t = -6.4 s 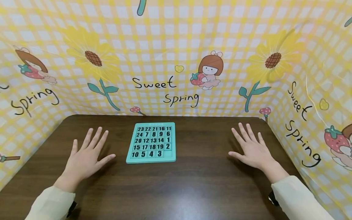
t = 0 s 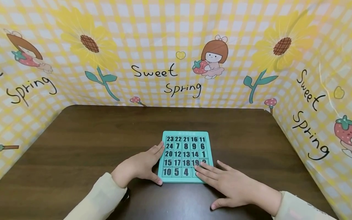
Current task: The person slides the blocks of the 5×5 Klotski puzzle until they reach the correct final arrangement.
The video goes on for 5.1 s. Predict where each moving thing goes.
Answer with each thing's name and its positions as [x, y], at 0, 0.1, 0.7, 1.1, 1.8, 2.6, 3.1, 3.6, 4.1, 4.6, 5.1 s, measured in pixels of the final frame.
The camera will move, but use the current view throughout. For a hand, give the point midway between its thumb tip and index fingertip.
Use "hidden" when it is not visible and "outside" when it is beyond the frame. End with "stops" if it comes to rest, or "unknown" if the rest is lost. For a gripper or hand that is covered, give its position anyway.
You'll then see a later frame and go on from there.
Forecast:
right hand: [197, 188] [199, 188] [197, 186] [184, 184] unknown

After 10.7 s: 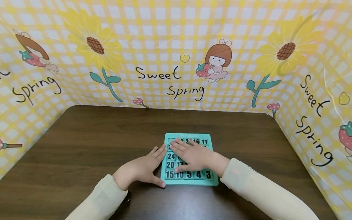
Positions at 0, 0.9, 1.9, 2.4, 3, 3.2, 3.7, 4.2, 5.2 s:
right hand: [166, 157] [175, 150] [173, 147] unknown

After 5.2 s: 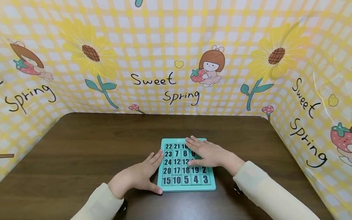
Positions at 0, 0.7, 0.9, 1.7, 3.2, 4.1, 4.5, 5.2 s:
right hand: [181, 151] [198, 155] unknown

